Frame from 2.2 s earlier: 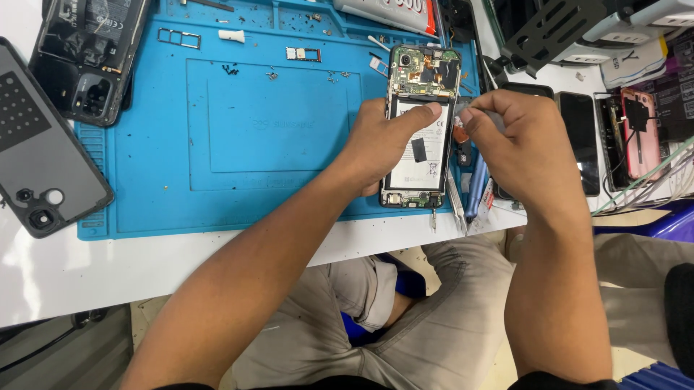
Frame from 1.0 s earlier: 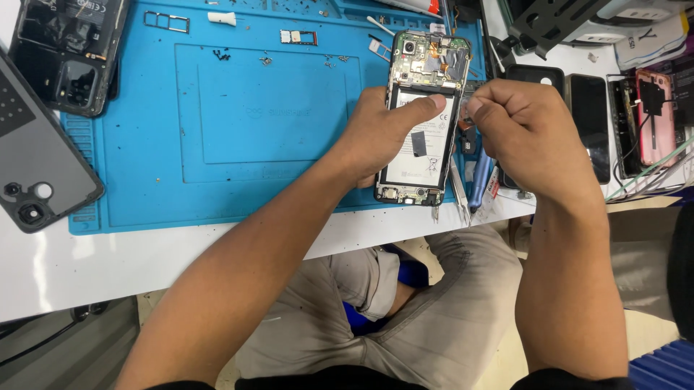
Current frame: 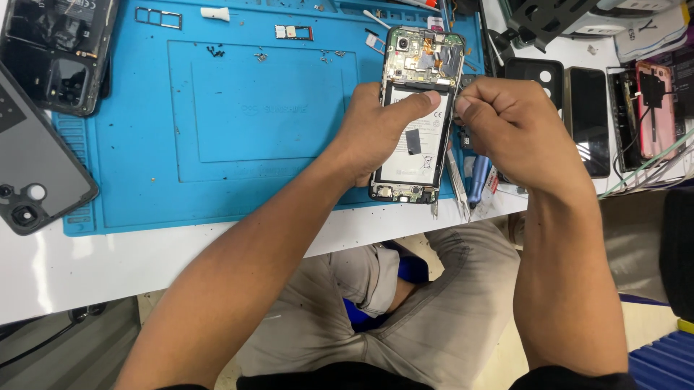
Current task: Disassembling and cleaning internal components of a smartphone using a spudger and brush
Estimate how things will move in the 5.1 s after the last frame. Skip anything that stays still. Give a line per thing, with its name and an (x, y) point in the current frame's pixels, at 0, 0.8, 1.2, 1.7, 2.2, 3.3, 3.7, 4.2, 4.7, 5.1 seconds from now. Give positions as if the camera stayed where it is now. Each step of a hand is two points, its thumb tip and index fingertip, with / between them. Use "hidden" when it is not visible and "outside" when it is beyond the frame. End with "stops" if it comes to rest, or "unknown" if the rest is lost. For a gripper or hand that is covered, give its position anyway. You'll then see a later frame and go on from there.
thin metal pry blade: (458, 97) (453, 103) (452, 108) (460, 106) (464, 116) (455, 108) stops
left hand: (434, 94)/(440, 89) (432, 93)/(437, 89) (435, 92)/(435, 94) (441, 98)/(442, 96) (448, 109)/(442, 110) (436, 92)/(441, 90) (435, 91)/(439, 93) (435, 90)/(436, 97) (438, 90)/(436, 100) (444, 100)/(440, 101)
right hand: (464, 102)/(474, 133) (458, 104)/(470, 134) (460, 112)/(470, 141) (466, 108)/(470, 141) (467, 117)/(486, 149) (459, 108)/(473, 138) (457, 114)/(465, 138) (455, 117)/(464, 142) (457, 121)/(475, 147) (458, 115)/(467, 142)

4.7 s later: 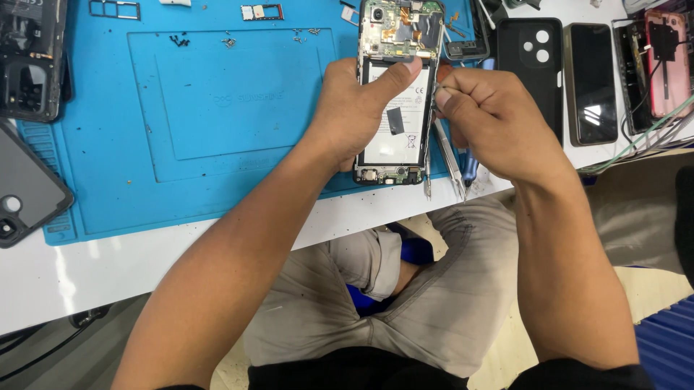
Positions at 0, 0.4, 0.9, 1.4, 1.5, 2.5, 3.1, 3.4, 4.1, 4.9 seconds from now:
thin metal pry blade: (437, 89) (440, 86) (435, 92) (435, 94) (437, 93) (435, 102) (431, 107) (430, 110) (429, 119) (439, 102)
left hand: (417, 62)/(417, 74) (425, 72)/(424, 75) (417, 67)/(417, 77) (415, 63)/(413, 81) (415, 60)/(416, 77) (423, 71)/(424, 74) (418, 68)/(415, 81) (417, 68)/(418, 75) (421, 69)/(417, 81) (429, 74)/(427, 71)
right hand: (442, 95)/(462, 122) (443, 88)/(454, 117) (439, 95)/(454, 124) (439, 100)/(448, 126) (443, 98)/(457, 125) (438, 106)/(449, 134) (434, 113)/(445, 138) (433, 113)/(449, 140) (432, 124)/(444, 151) (442, 102)/(460, 135)

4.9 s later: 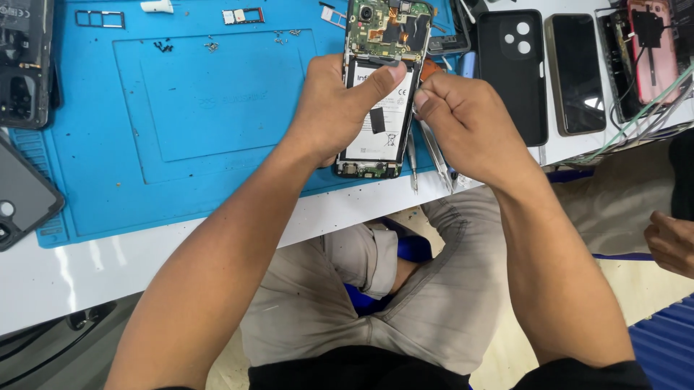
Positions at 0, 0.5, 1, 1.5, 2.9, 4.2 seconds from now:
opened smartphone with exposed battery and circuit board: (383, 87) (375, 80) (372, 82) (371, 79) (376, 80) (373, 62)
thin metal pry blade: (415, 93) (408, 106) (404, 115) (402, 124) (409, 132) (401, 102)
left hand: (401, 66)/(402, 64) (386, 56)/(387, 69) (385, 55)/(390, 66) (382, 52)/(378, 73) (390, 58)/(381, 72) (402, 58)/outside
right hand: (419, 94)/(438, 125) (412, 109)/(437, 135) (409, 118)/(431, 144) (405, 128)/(426, 153) (417, 132)/(426, 157) (407, 109)/(410, 127)

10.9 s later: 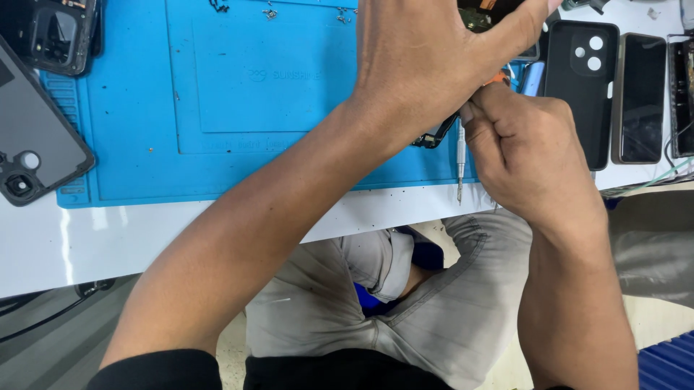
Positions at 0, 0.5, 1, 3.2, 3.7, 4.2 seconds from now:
opened smartphone with exposed battery and circuit board: hidden (464, 55) (453, 57) hidden hidden (444, 51)
thin metal pry blade: hidden hidden (486, 111) (467, 107) (452, 126) (452, 120)
right hand: (472, 106)/(492, 140) (482, 130)/(481, 136) (491, 123)/(488, 144) (474, 123)/(495, 153) (456, 134)/(481, 167) (475, 130)/(464, 144)

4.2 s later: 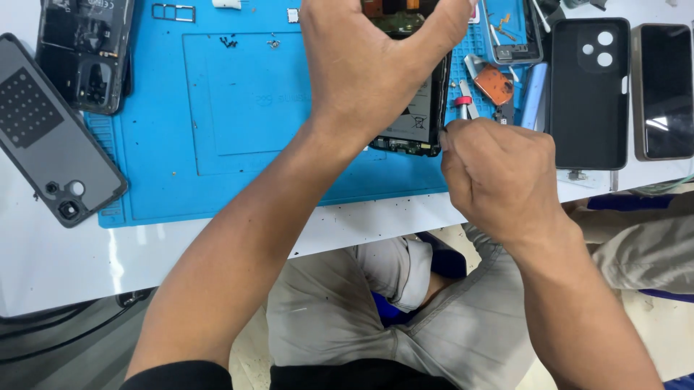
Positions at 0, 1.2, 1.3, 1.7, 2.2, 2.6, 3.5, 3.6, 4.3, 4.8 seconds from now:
opened smartphone with exposed battery and circuit board: (412, 70) (427, 57) (428, 57) (424, 44) (417, 38) (413, 25) (414, 27) (412, 27) (418, 24) (447, 34)
thin metal pry blade: (444, 129) (476, 65) (474, 64) (464, 66) (461, 60) (448, 58) (444, 51) (444, 51) (455, 49) (485, 53)
left hand: outside/(402, 22) outside outside outside outside outside outside outside outside outside
right hand: (466, 137)/(456, 151) (493, 81)/(486, 91) (489, 80)/(483, 91) (479, 85)/(475, 91) (471, 79)/(473, 92) (460, 73)/(460, 88) (460, 57)/(451, 76) (460, 57)/(451, 74) (473, 58)/(461, 58) (490, 74)/(484, 87)

